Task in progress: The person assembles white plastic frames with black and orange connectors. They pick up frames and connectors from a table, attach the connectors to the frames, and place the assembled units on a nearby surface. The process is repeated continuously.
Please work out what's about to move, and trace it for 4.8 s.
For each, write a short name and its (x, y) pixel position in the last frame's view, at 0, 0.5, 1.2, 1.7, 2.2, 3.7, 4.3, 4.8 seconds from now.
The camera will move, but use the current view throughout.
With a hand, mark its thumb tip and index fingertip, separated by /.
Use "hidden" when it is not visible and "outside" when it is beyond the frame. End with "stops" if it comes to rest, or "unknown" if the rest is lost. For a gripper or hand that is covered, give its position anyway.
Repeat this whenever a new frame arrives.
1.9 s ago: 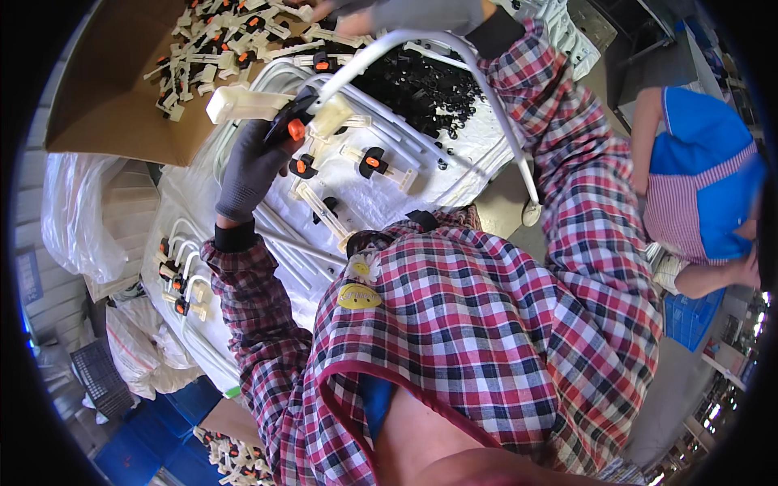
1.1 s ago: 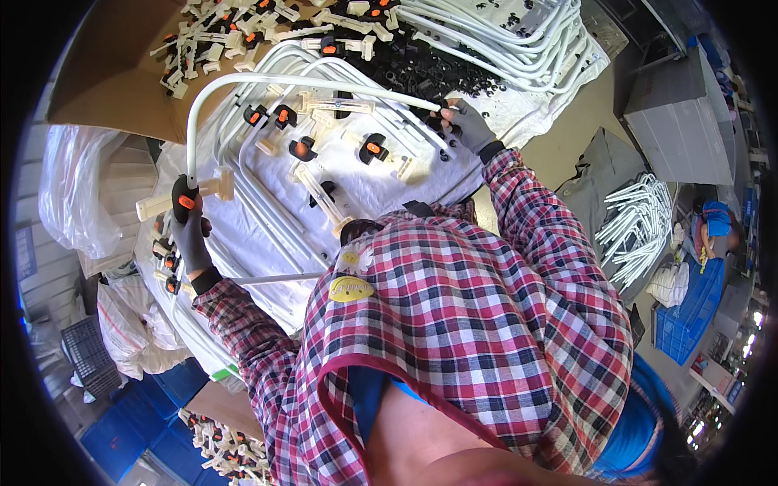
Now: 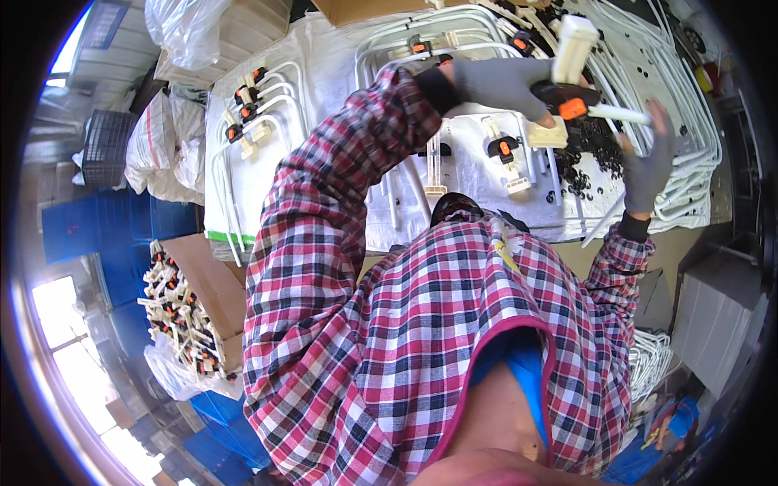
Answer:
white U-shaped tube frame: (596, 111) (558, 91) (544, 91) (530, 89) (496, 73) (233, 142) (257, 140) (257, 140)
cream connector with black and orange clamp: (566, 98) (500, 82) (509, 63) (505, 66) (487, 55) (232, 138) (247, 135) (247, 135)
white U-shaped tube frame: hidden hidden hidden hidden hidden (447, 47) (450, 44) outside
left hand: (549, 138)/(580, 91) (467, 101)/(489, 66) (488, 57)/(502, 48) (488, 79)/(498, 66) (428, 96)/(433, 54) (321, 188)/(300, 173) (376, 141)/(358, 133) (420, 47)/(419, 26)
right hand: (632, 139)/(654, 122) (590, 192)/(594, 192) (544, 90)/(548, 70) (525, 77)/(532, 55) (579, 96)/(589, 78) (555, 171)/(561, 163) (556, 150)/(563, 159) (619, 169)/(599, 180)

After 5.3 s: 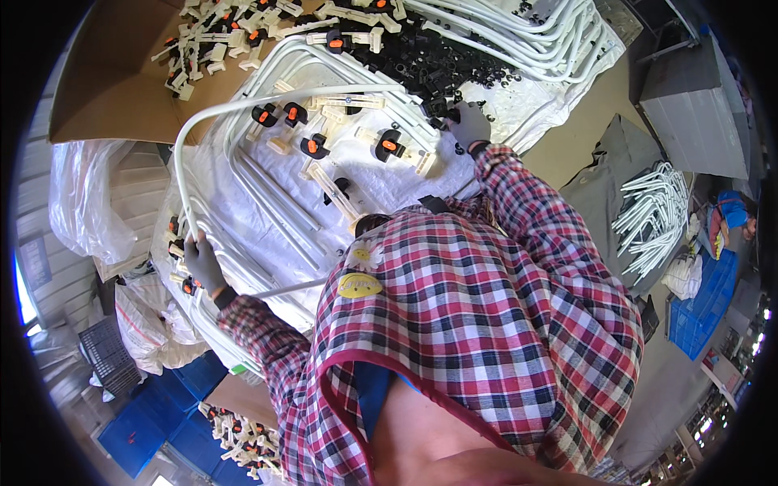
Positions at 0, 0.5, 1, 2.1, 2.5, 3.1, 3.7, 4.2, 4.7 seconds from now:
white U-shaped tube frame: (186, 207) (184, 202) (223, 138) (186, 234) (188, 201) (197, 183) (278, 84) (190, 219) (197, 183)
cream connector with black and orange clamp: (336, 192) (336, 192) (336, 192) (435, 89) (449, 78) (440, 85) (257, 112) (189, 240) (192, 204)
left hand: (199, 232)/(204, 238) (196, 229)/(197, 231) (238, 176)/(212, 158) (198, 250)/(194, 245) (198, 218)/(195, 213) (209, 199)/(190, 180) (263, 133)/(258, 124) (201, 233)/(189, 223) (203, 199)/(201, 194)
right hand: (450, 119)/(460, 106) (436, 82)/(428, 80) (351, 55)/(363, 33) (435, 110)/(427, 106) (437, 95)/(429, 85) (433, 95)/(434, 69) (416, 1)/outside (431, 103)/(438, 96) (448, 100)/(445, 90)

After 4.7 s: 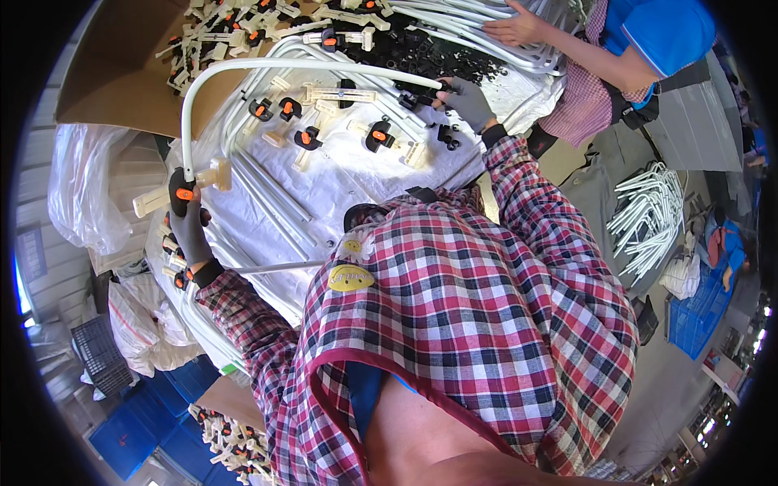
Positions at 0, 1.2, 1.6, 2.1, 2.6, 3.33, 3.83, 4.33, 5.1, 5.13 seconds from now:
white U-shaped tube frame: (188, 174) (324, 82) (368, 67) (297, 87) (300, 87) (305, 80) (326, 75) (293, 98) (152, 401) (156, 397)
cream connector with black and orange clamp: (182, 192) (306, 76) (348, 63) (280, 80) (287, 78) (288, 75) (303, 84) (304, 69) (154, 404) (156, 397)
left hand: (194, 188)/(192, 184) (315, 108)/(322, 62) (346, 86)/(357, 45) (277, 96)/(303, 63) (288, 93)/(309, 66) (299, 100)/(322, 62) (313, 115)/(310, 67) (278, 208)/(231, 200) (214, 273)/(195, 288) (216, 283)/(200, 298)
right hand: (438, 94)/(435, 85) (357, 66)/(364, 39) (455, 124)/(454, 110) (427, 110)/(427, 103) (333, 63)/(320, 48) (324, 71)/(341, 55) (405, 22)/(415, 2) (490, 92)/(493, 110) (304, 245)/(290, 235) (315, 241)/(303, 230)

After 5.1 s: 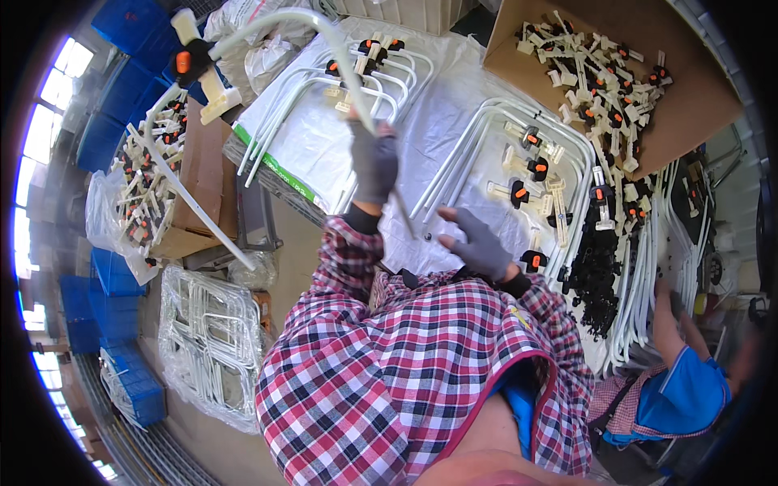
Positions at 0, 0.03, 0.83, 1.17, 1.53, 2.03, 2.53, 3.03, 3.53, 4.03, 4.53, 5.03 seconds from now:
white U-shaped tube frame: (201, 63) (205, 66) (342, 90) stops
cream connector with black and orange clamp: (192, 63) (199, 64) (331, 83) stops
white U-shaped tube frame: hidden hidden (558, 130) (556, 119) (543, 105) (557, 111) (506, 92) (390, 58) (477, 75) (471, 75) (535, 120) (550, 142)
cream connector with black and orange clamp: (601, 194) (601, 194) (601, 194) (601, 194) (601, 194) (601, 194) (601, 194) (601, 194) (601, 194) (601, 194) (601, 194) (631, 190)
left hand: (390, 130)/(362, 104) (370, 128)/(344, 108) (350, 164)/(345, 146) (437, 171)/(429, 165) (405, 172)/(400, 183) (497, 116)/(499, 86) (513, 109)/(502, 108) (380, 87)/(373, 95) (473, 89)/(463, 89) (467, 89)/(456, 88) (528, 151)/(546, 125) (556, 161)/(563, 146)
right hand: (447, 233)/(446, 210) (451, 241)/(451, 220) (553, 281)/(560, 277) (544, 271)/(555, 266) (549, 264)/(566, 261) (608, 303)/(578, 301) (563, 322)/(563, 332) (590, 310)/(597, 316) (569, 291)/(575, 297) (587, 293)/(585, 281) (602, 281)/(607, 286) (647, 212)/(649, 205)

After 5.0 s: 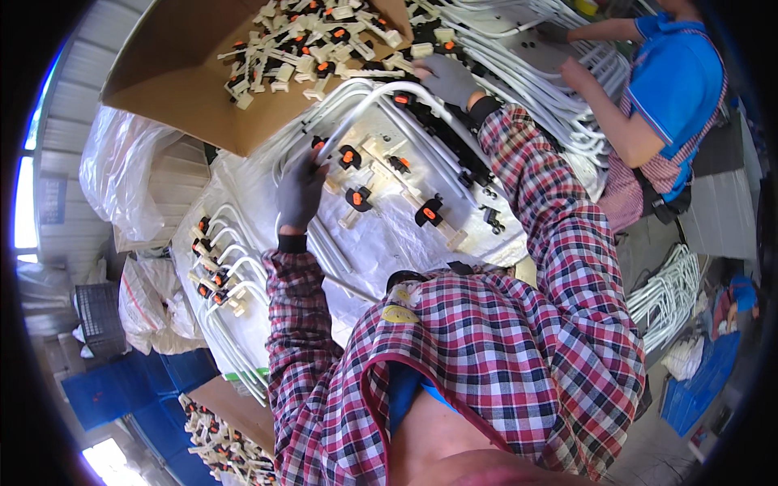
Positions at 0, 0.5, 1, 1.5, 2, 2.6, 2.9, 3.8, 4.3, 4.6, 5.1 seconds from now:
white U-shaped tube frame: (326, 148) (235, 249) (248, 208) (241, 211) (305, 163) (371, 149) (296, 158) (251, 208) (237, 228) (250, 219) (396, 170)
cream connector with black and orange clamp: (410, 70) (437, 116) (470, 156) (471, 149) (412, 87) (358, 149) (280, 166) (258, 209) (227, 234) (230, 224) (370, 148)
left hand: (325, 167)/(317, 152) (240, 265)/(240, 262) (249, 219)/(248, 216) (245, 230)/(240, 214) (303, 180)/(297, 159) (366, 168)/(357, 148) (298, 183)/(291, 175) (258, 222)/(246, 207) (241, 240)/(238, 227) (249, 235)/(243, 210) (381, 211)/(394, 151)
right hand: (417, 73)/(415, 66) (446, 129)/(448, 123) (461, 171)/(458, 166) (473, 179)/(459, 162) (414, 94)/(404, 79) (382, 156)/(336, 105) (458, 76)/(465, 78) (477, 160)/(475, 156) (499, 190)/(492, 185) (466, 183)/(466, 175) (423, 152)/(436, 140)

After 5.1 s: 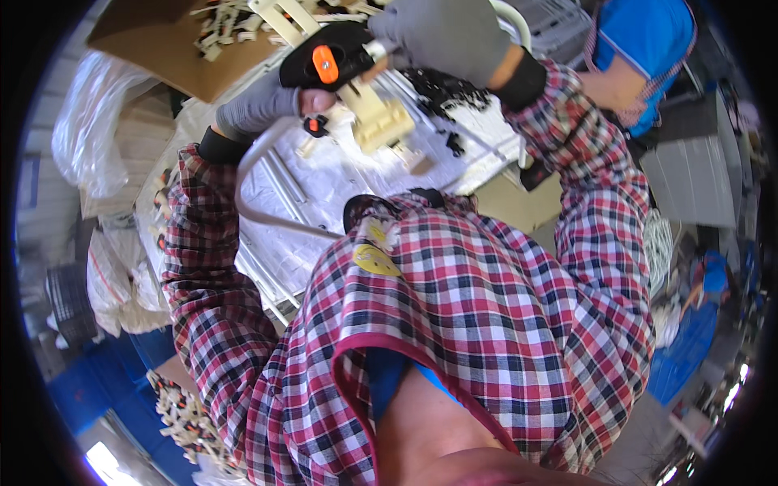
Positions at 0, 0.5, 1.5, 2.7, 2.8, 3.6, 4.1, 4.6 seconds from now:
white U-shaped tube frame: (353, 67) (453, 69) (360, 57) (348, 47) (343, 44) (198, 244) (196, 246) (191, 255)
cream connector with black and orange clamp: (327, 61) (425, 65) (349, 40) (340, 36) (340, 33) (193, 246) (187, 253) (184, 262)
left hand: (330, 109)/(352, 51) (426, 110)/(457, 38) (337, 49)/(366, 35) (288, 128)/(274, 93) (294, 152)/(266, 130) (269, 268)/(255, 263) (269, 264)/(247, 260) (281, 183)/(282, 186)
right hand: (387, 47)/(403, 33) (485, 116)/(486, 120) (403, 40)/(392, 28) (468, 53)/(479, 41) (492, 116)/(501, 111) (412, 142)/(413, 137) (418, 103)/(418, 87) (399, 80)/(413, 80)

